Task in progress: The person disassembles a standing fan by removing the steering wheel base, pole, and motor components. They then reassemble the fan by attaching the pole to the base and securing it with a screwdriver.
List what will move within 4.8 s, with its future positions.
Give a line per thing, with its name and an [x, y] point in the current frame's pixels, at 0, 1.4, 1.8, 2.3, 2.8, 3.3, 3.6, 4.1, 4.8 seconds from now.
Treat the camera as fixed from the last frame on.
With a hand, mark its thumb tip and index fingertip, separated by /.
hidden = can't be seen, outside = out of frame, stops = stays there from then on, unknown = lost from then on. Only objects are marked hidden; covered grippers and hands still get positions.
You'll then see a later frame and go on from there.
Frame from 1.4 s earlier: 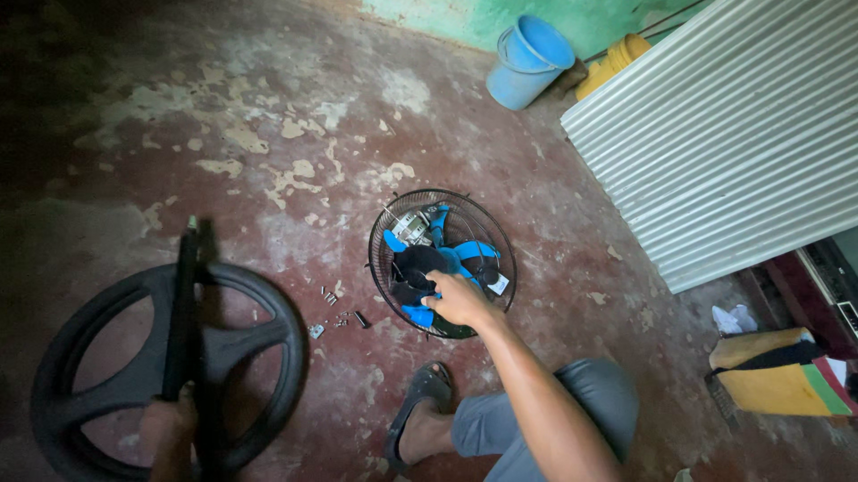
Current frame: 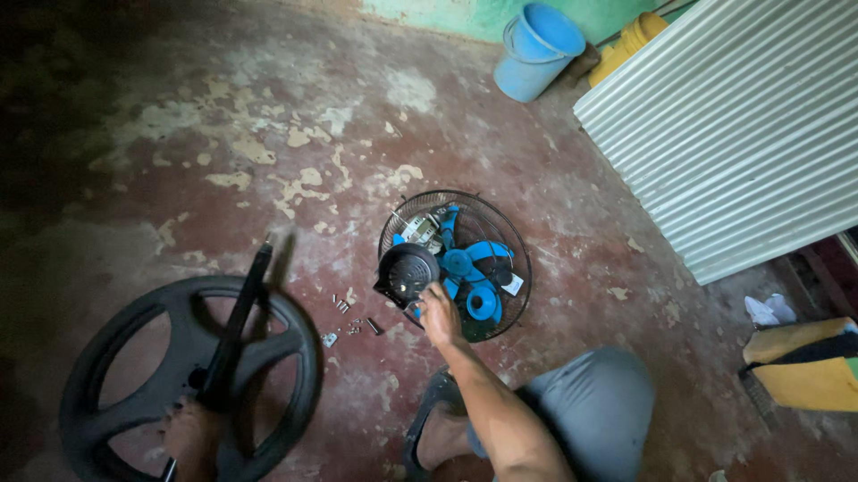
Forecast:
black fan pole: [223, 359] outside stops
black motor cover: [406, 273] [342, 365] [406, 326] [439, 308] [443, 311] [452, 296] [446, 300] [429, 301] [389, 340]
yellow and black screwdriver: hidden hidden [379, 313] [360, 313] [358, 311] [352, 303] [342, 295] [349, 299] [327, 310]
left hand: [205, 393]/[187, 398] [359, 355]/[346, 353] [366, 354]/[348, 336] [346, 351]/[346, 339] [357, 333]/[368, 344] [333, 329]/[362, 331] [342, 311]/[357, 325] [350, 319]/[368, 327] [332, 322]/[347, 329]
right hand: [421, 304]/[420, 297] [405, 387]/[409, 390] [429, 333]/[431, 326] [451, 317]/[455, 302] [450, 314]/[457, 297] [497, 254]/[497, 270] [495, 255]/[490, 265] [476, 264]/[467, 272] [428, 291]/[428, 309]

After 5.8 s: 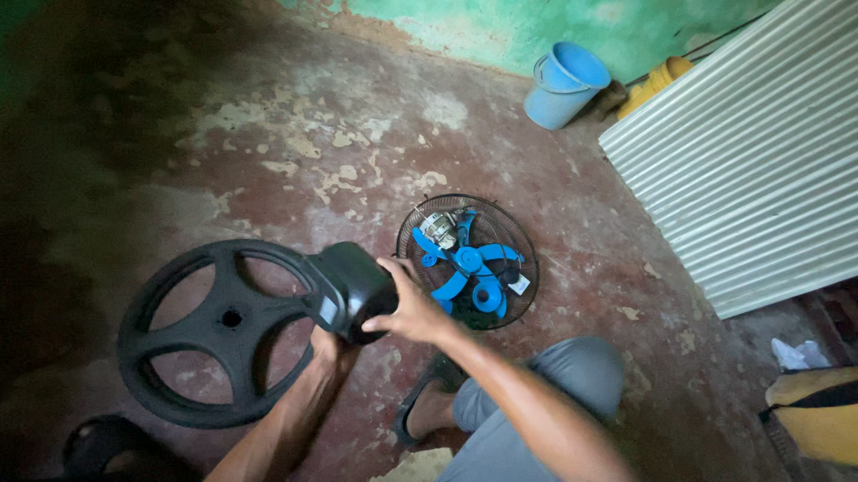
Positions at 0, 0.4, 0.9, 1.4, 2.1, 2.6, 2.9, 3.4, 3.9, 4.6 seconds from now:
black motor cover: [351, 291] [328, 281] [337, 228] [317, 214] [325, 207] stops
yellow and black screwdriver: [325, 288] [322, 303] [319, 318] [302, 319] [315, 311] [336, 325] [334, 331] [356, 287] [375, 254] [357, 267]
left hand: [328, 296]/[349, 288] [326, 302]/[342, 286] [323, 315]/[339, 322] [305, 320]/[320, 325] [322, 322]/[330, 328] [339, 343]/[345, 342] [339, 350]/[342, 344] [360, 298]/[373, 293] [374, 264]/[388, 268] [366, 279]/[373, 277]
right hand: [364, 332]/[380, 258] [335, 347]/[364, 255] [343, 270]/[355, 200] [314, 232]/[327, 199] [430, 296]/[435, 306] [434, 303]/[444, 292] [418, 281]/[432, 267] [419, 252]/[430, 227] [422, 252]/[430, 227] [426, 245]/[447, 224]

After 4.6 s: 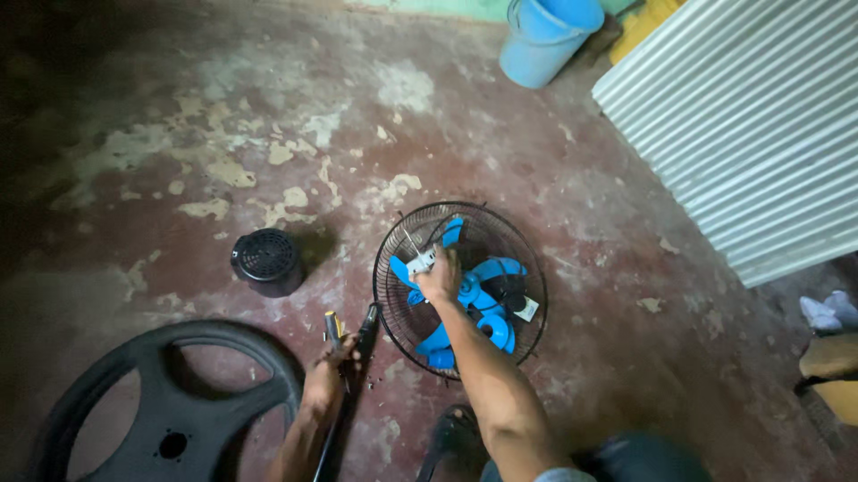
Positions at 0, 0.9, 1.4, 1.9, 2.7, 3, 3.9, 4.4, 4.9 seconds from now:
yellow and black screwdriver: [332, 329] [313, 376] [354, 405] [336, 430] [303, 414] [273, 424] outside outside outside
silver fan motor with neck bracket: [426, 262] outside outside outside outside outside outside outside outside
left hand: [347, 343]/[355, 337] [334, 388]/[350, 383] [348, 422]/[380, 416] [335, 449]/[370, 441] [316, 433]/[348, 413] [303, 437]/[325, 417] outside outside outside
right hand: [413, 274]/[435, 243] [376, 468]/[374, 376] outside outside outside outside outside outside outside

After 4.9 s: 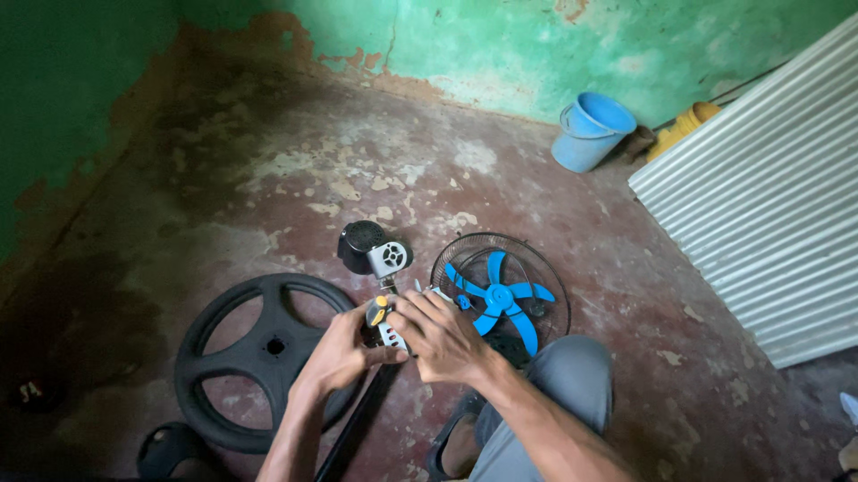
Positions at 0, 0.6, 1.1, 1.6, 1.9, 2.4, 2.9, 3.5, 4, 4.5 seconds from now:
yellow and black screwdriver: [378, 312] [396, 312] [464, 265] [485, 280] [473, 295] [460, 302] [468, 306] [467, 318] [532, 297] [520, 283]
silver fan motor with neck bracket: [394, 332] [410, 323] [425, 322] [413, 324] [413, 326] [409, 320] [409, 317] stops
left hand: [404, 359]/[395, 306] [411, 341]/[404, 305] [420, 355]/[403, 308] [405, 359]/[399, 306] [407, 363]/[391, 302] [407, 355]/[391, 299] [405, 346]/[382, 295] [397, 345]/[383, 293] [388, 344]/[374, 292] [393, 342]/[378, 298]
right hand: [409, 348]/[390, 314] [392, 333]/[398, 302] [475, 260]/[473, 253] [463, 284]/[468, 288] [448, 300]/[451, 304] [433, 320]/[436, 291] [437, 330]/[445, 285] [440, 342]/[449, 286] [515, 291]/[504, 287] [485, 286]/[490, 285]

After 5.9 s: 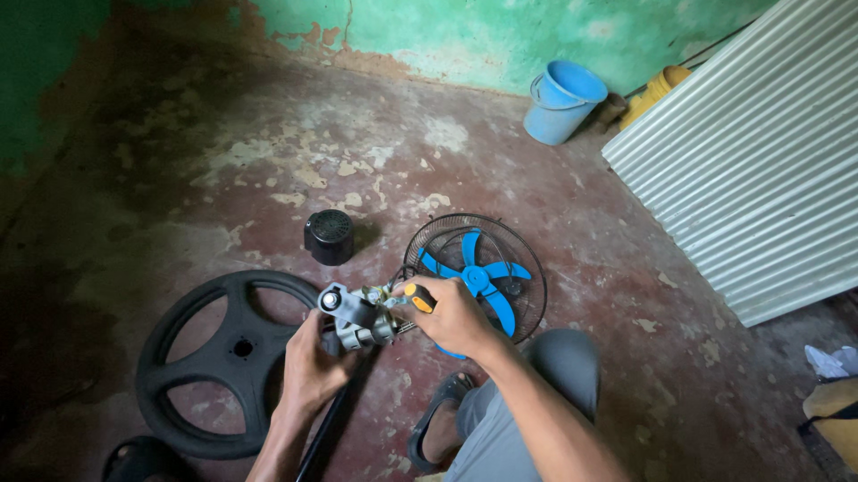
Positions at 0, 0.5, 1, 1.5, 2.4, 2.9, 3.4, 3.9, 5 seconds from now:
yellow and black screwdriver: [421, 299] [484, 257] [433, 297] [425, 316] [431, 315] [476, 299] [517, 264] [494, 289] [456, 318]
silver fan motor with neck bracket: [371, 316] [363, 312] [380, 316] [390, 323] [390, 317] [428, 300] [490, 257] [482, 274] [455, 283]
left hand: [360, 347]/[341, 307] [360, 345]/[329, 299] [380, 343]/[371, 317] [389, 343]/[397, 337] [394, 340]/[387, 326] [418, 344]/[407, 314] [330, 317]/[331, 332] [327, 324]/[329, 335] [343, 326]/[367, 328]
right hand: [397, 308]/[395, 290] [454, 262]/[455, 254] [402, 310]/[413, 297] [397, 332]/[431, 301] [397, 324]/[395, 323] [436, 303]/[442, 293] [481, 268]/[511, 247] [470, 287]/[489, 290] [451, 321]/[471, 301]

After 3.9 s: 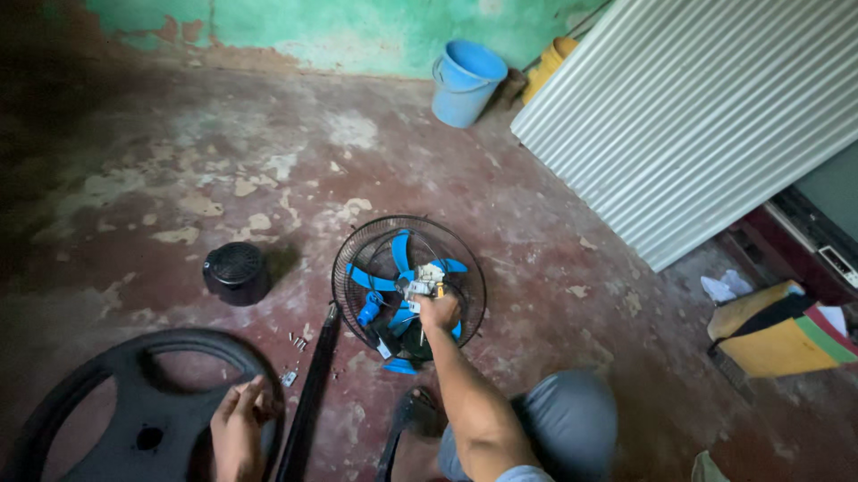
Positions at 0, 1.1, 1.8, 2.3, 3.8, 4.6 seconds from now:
black fan pole: [310, 399] [310, 399] [311, 422] [334, 422] [145, 270] [100, 338]
yellow and black screwdriver: [438, 291] [405, 327] [298, 412] [317, 398] [104, 362] [17, 419]
silver fan motor with neck bracket: [425, 285] [397, 295] [399, 304] stops
left hand: [256, 384]/[262, 396] [277, 379]/[306, 373] [225, 441]/[246, 427] [254, 442]/[258, 436] [100, 393]/[56, 374] [65, 416]/[27, 413]
right hand: [414, 294]/[433, 293] [400, 331]/[416, 306] [289, 420]/[303, 412] [284, 402]/[314, 403] [61, 399]/[80, 361] outside

